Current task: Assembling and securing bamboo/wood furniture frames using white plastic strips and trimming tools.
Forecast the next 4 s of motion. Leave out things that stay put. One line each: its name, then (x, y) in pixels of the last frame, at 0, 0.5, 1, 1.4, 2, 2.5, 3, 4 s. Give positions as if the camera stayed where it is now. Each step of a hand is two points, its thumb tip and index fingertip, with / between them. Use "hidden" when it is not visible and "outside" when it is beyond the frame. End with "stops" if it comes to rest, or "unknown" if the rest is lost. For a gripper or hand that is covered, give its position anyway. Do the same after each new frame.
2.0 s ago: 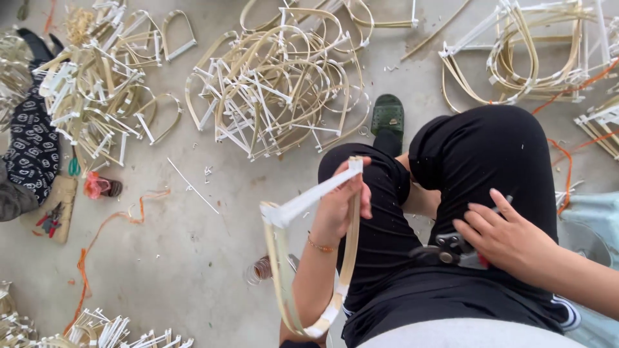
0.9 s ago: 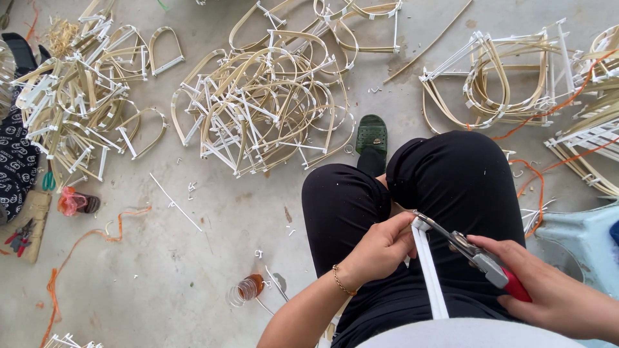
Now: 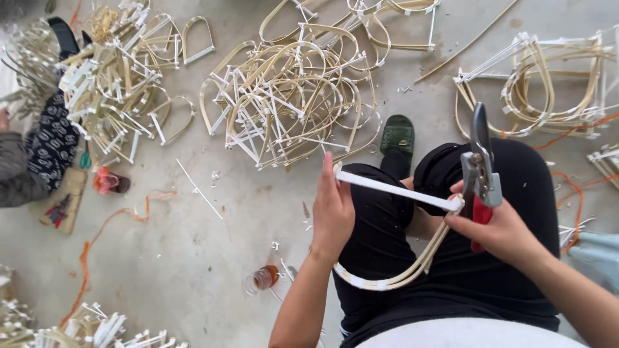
D-shaped bamboo frame with white crossbars: (392, 230) (401, 281) (393, 278) (427, 278) (402, 276) (409, 183) (450, 233) (306, 113)
red-handled pruning shears: (481, 174) (439, 190) (482, 259) (480, 259) (473, 233) (461, 299) stops
left hand: (347, 185)/(332, 154) (427, 235)/(421, 187) (404, 229)/(415, 227) (423, 243)/(433, 235) (413, 229)/(425, 219) (348, 138)/(348, 118) (331, 237)/(325, 153) (239, 153)/(250, 148)
right hand: (450, 220)/(452, 193) (432, 235)/(424, 203) (502, 302)/(473, 237) (502, 304)/(466, 237) (481, 262)/(479, 245) (464, 299)/(453, 232) (472, 238)/(482, 218) (552, 244)/(559, 228)

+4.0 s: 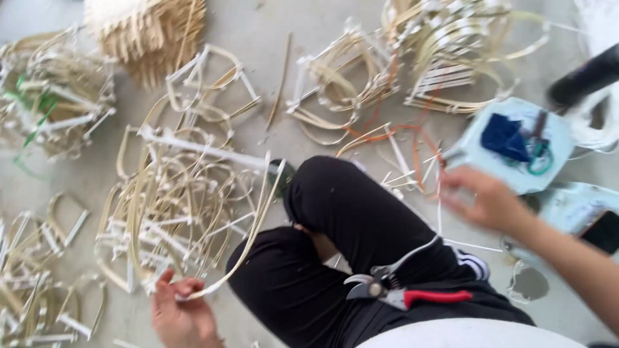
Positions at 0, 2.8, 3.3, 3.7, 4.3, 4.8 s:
D-shaped bamboo frame with white crossbars: (203, 213) (315, 168) (297, 204) (296, 214) (273, 213) (386, 264)
green-handled scissors: (538, 145) hidden (363, 272) (360, 275) (442, 166) (554, 181)
left hand: (158, 287)/(169, 275) (295, 216)/(302, 202) (303, 237)/(315, 220) (309, 243)/(329, 228) (298, 245)/(283, 235) (352, 262)/(359, 272)
right hand: (441, 199)/(438, 184) (488, 156)/(486, 138) (367, 266)/(362, 285) (363, 262)/(356, 281) (424, 174)/(425, 159) (410, 234)/(397, 210)

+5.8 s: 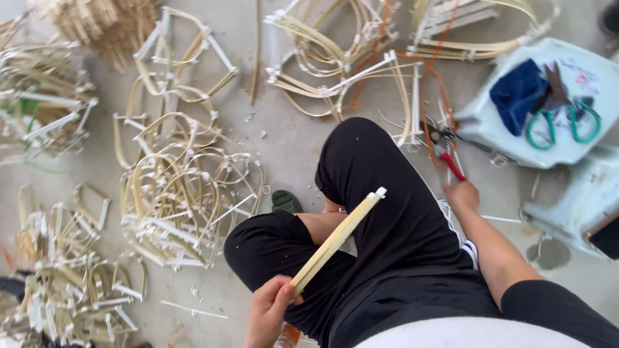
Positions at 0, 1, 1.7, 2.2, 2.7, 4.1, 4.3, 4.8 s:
D-shaped bamboo frame with white crossbars: (334, 244) (340, 282) (354, 277) (353, 271) (341, 288) (335, 192) (335, 194) (350, 287)
white plastic binding strip: hidden (335, 144) (320, 187) (324, 213) (388, 200) (453, 162) (442, 157) (420, 213)
left hand: (286, 288)/(294, 288) (293, 261)/(276, 226) (315, 262)/(324, 260) (315, 253)/(323, 254) (284, 270)/(313, 254) (306, 255)/(296, 236) (314, 251)/(290, 232) (314, 287)/(328, 287)
right hand: (442, 186)/(454, 191) (323, 175)/(316, 171) (329, 100)/(326, 102) (331, 231)/(324, 232) (386, 200)/(380, 190) (378, 149)/(371, 158) (375, 159)/(367, 168) (383, 213)/(373, 211)

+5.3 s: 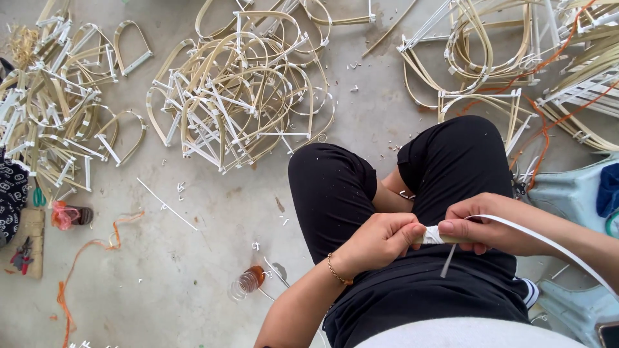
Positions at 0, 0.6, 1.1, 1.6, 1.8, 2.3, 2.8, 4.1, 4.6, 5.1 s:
D-shaped bamboo frame with white crossbars: (435, 235) (436, 246) (437, 217) (427, 204) (425, 205) (426, 211) (420, 201) (438, 213) (402, 208) (426, 215)
white plastic binding strip: (527, 230) (510, 246) (527, 196) (509, 174) (496, 173) (437, 208) (499, 194) (394, 162) (405, 222) (417, 221)
left hand: (424, 228)/(417, 245) (424, 247)/(418, 259) (393, 189)/(407, 208) (388, 194)/(404, 180) (402, 194)/(404, 172) (396, 210)/(396, 192) (396, 194)/(395, 182) (413, 220)/(408, 191) (403, 203)/(406, 188) (413, 215)/(415, 204)
right hand: (436, 225)/(451, 243) (441, 245)/(460, 253) (451, 204)/(458, 210) (428, 178)/(436, 188) (412, 179)/(409, 186) (413, 168)/(403, 168) (456, 186)/(456, 174) (402, 191)/(408, 199) (411, 218)/(402, 211) (425, 185)/(423, 192)

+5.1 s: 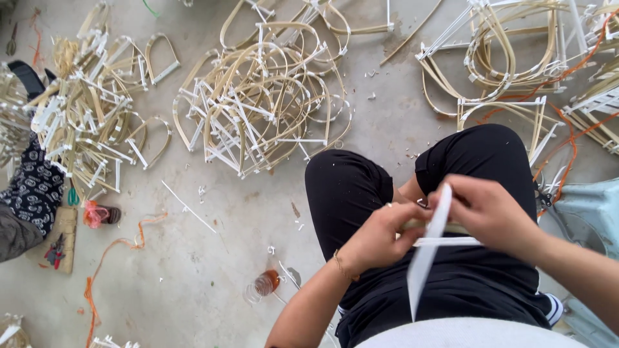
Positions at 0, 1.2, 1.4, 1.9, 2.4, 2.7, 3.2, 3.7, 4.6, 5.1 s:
D-shaped bamboo frame with white crossbars: (440, 232) (450, 230) (454, 229) (432, 223) (454, 230) (452, 231) (451, 232) (416, 210) (366, 159) (465, 179)
white plastic binding strip: (430, 237) (447, 167) (428, 167) (419, 264) (438, 173) (417, 184) (406, 201) (395, 170) (405, 194) (411, 174)
left hand: (426, 232)/(428, 220) (430, 238)/(432, 219) (430, 237)/(428, 210) (420, 223)/(422, 209) (432, 240)/(433, 221) (417, 229)/(429, 215) (400, 228)/(415, 213) (383, 195)/(396, 178) (363, 186)/(382, 184) (377, 188)/(401, 193)
right hand: (440, 201)/(438, 208) (437, 192)/(440, 200) (421, 188)/(421, 200) (433, 247)/(419, 240) (432, 190)/(439, 205) (415, 205)/(422, 217) (422, 215)/(437, 233) (424, 199)/(413, 185) (430, 207)/(421, 220) (405, 184)/(406, 179)

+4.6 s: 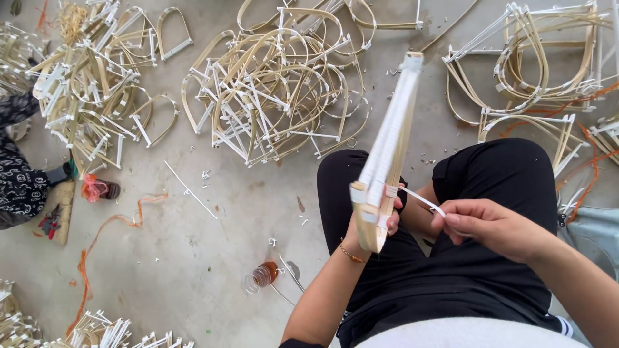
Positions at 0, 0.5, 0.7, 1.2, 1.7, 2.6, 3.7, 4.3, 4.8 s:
D-shaped bamboo frame with white crossbars: (385, 159) (491, 190) (499, 189) (503, 194) (495, 189) (488, 171) (386, 151) (354, 157) (353, 144)
white plastic binding strip: (424, 200) (433, 180) (434, 185) (433, 186) (430, 186) (421, 185) (429, 202) (414, 201) (407, 223)
left hand: (379, 187)/(400, 186) (394, 191)/(419, 198) (396, 192)/(421, 197) (400, 192)/(424, 200) (398, 191)/(423, 199) (397, 181)/(419, 192) (401, 176)/(414, 180) (391, 174)/(399, 178) (398, 176)/(405, 177)
right hand: (449, 216)/(437, 228) (425, 189)/(427, 184) (425, 192)/(431, 186) (424, 195)/(429, 185) (422, 198)/(423, 191) (414, 219)/(420, 207) (444, 230)/(439, 233) (434, 215)/(434, 225) outside

